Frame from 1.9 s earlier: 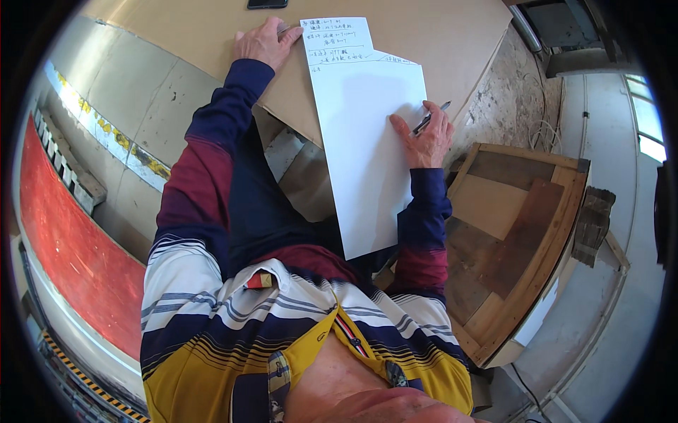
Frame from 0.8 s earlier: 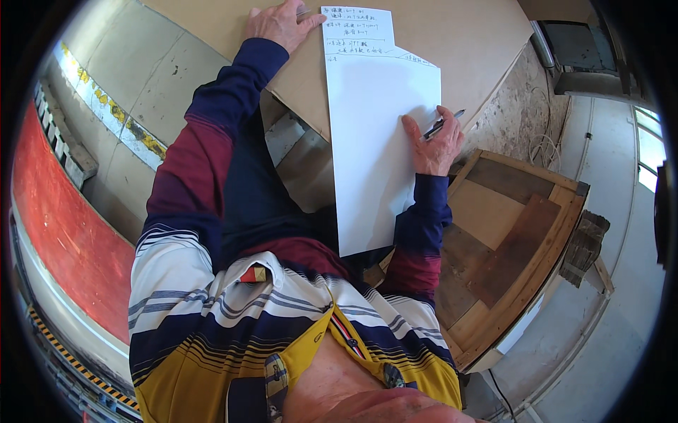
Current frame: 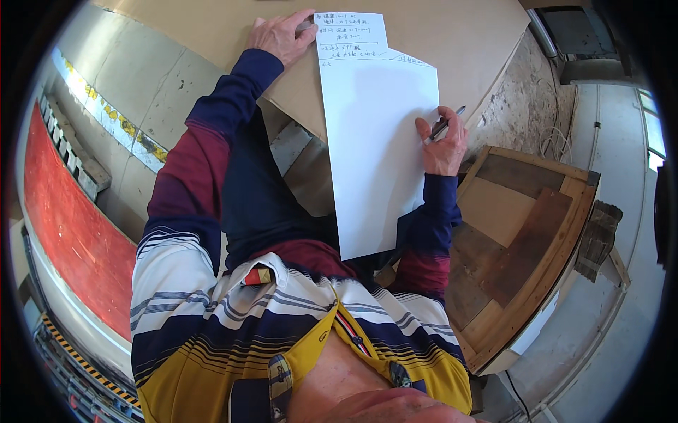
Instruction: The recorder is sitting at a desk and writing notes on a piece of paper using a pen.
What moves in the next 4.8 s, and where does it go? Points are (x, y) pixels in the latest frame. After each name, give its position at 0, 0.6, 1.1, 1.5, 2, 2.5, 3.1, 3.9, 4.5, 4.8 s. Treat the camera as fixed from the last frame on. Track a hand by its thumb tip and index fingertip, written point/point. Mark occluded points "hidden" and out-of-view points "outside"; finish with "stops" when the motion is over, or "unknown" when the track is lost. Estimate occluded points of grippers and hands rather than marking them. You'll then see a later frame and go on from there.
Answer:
black pen: (444, 125) (442, 123) (442, 124) (442, 125) (440, 126) (440, 125) (439, 126) (438, 125) (450, 130) (462, 81)
left hand: (315, 29)/(311, 11) (312, 28)/(312, 9) (310, 29)/(311, 12) (312, 28)/(313, 10) (311, 27)/(311, 10) (311, 28)/(311, 10) (310, 28)/(310, 10) (309, 26)/(308, 11) (312, 24)/(307, 9) (313, 18)/(296, 18)

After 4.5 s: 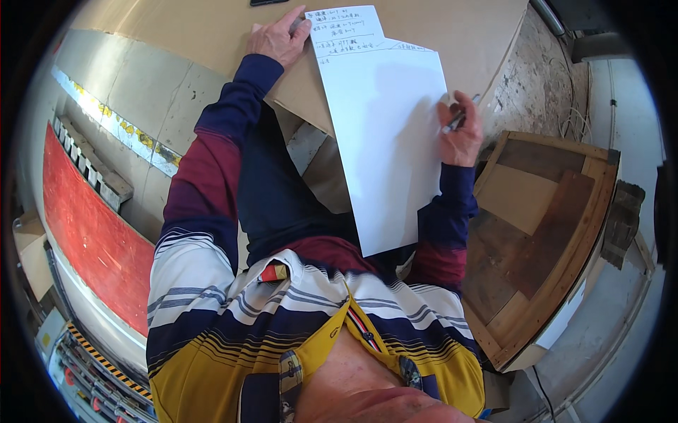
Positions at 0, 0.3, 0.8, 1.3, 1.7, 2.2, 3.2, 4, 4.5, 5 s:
black pen: (461, 114) (462, 61) (355, 2) (275, 7) outside (319, 7) (454, 81) (450, 85) stops
left hand: (308, 23)/(302, 9) (308, 18)/(292, 19) (316, 24)/(306, 22) (276, 29)/(277, 18) (281, 23)/(278, 10) (302, 26)/(294, 25) (309, 24)/(292, 34) (318, 29)/(304, 31) (317, 29)/(307, 29) (312, 29)/(304, 29)
right hand: (440, 106)/(457, 93) (449, 46)/(449, 37) (338, 0)/(339, 3) (278, 17)/(279, 16) (282, 8)/(287, 13) (306, 8)/(316, 16) (449, 75)/(442, 73) (444, 79)/(438, 77) stops

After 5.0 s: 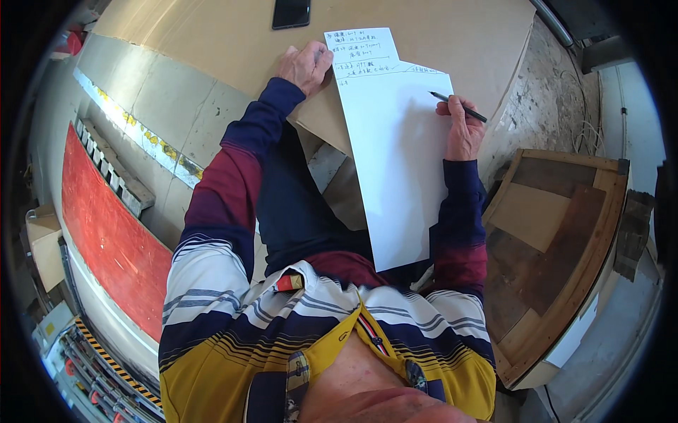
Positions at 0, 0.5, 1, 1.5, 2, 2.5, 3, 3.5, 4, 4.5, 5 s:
black pen: (459, 107) (472, 99) (470, 99) (469, 98) (457, 85) (447, 79) (440, 81) stops
right hand: (454, 98)/(449, 97) (470, 91)/(459, 92) (469, 91)/(459, 92) (468, 91)/(459, 93) (453, 79)/(448, 81) (442, 74)/(439, 77) (437, 78)/(438, 76) stops

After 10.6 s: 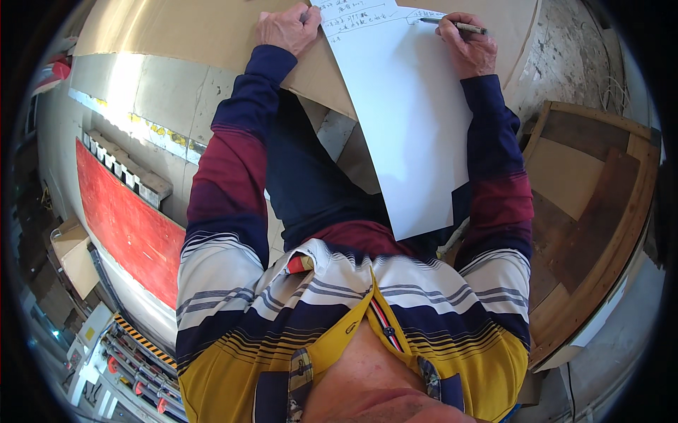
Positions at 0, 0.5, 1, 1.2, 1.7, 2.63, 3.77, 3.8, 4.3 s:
black pen: (453, 24) (452, 26) (449, 26) (451, 26) (454, 28) (456, 27) (456, 28) (457, 28) (476, 25)
right hand: (443, 24)/(445, 20) (442, 25)/(444, 21) (439, 26)/(442, 21) (440, 26)/(442, 22) (452, 25)/(453, 24) (445, 25)/(448, 22) (452, 25)/(457, 24) (451, 25)/(455, 24) (472, 20)/(468, 20)

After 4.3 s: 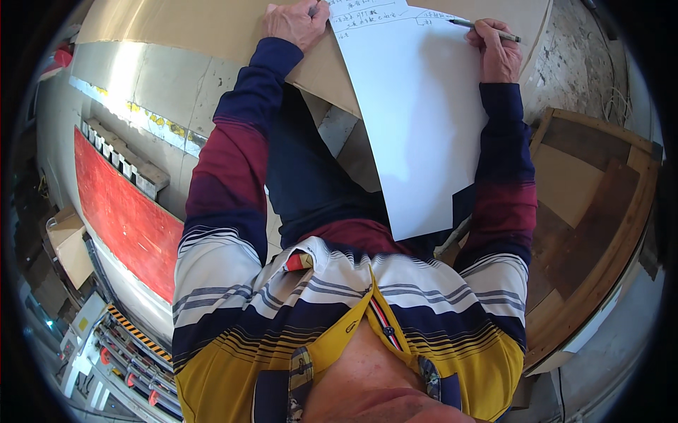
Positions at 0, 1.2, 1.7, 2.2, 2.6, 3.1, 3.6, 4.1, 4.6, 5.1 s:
black pen: (484, 30) (472, 31) (471, 32) (471, 31) (471, 31) (471, 31) (473, 32) (475, 27) (478, 37) (476, 34)
right hand: (481, 24)/(476, 24) (465, 27)/(467, 25) (464, 28)/(466, 26) unknown

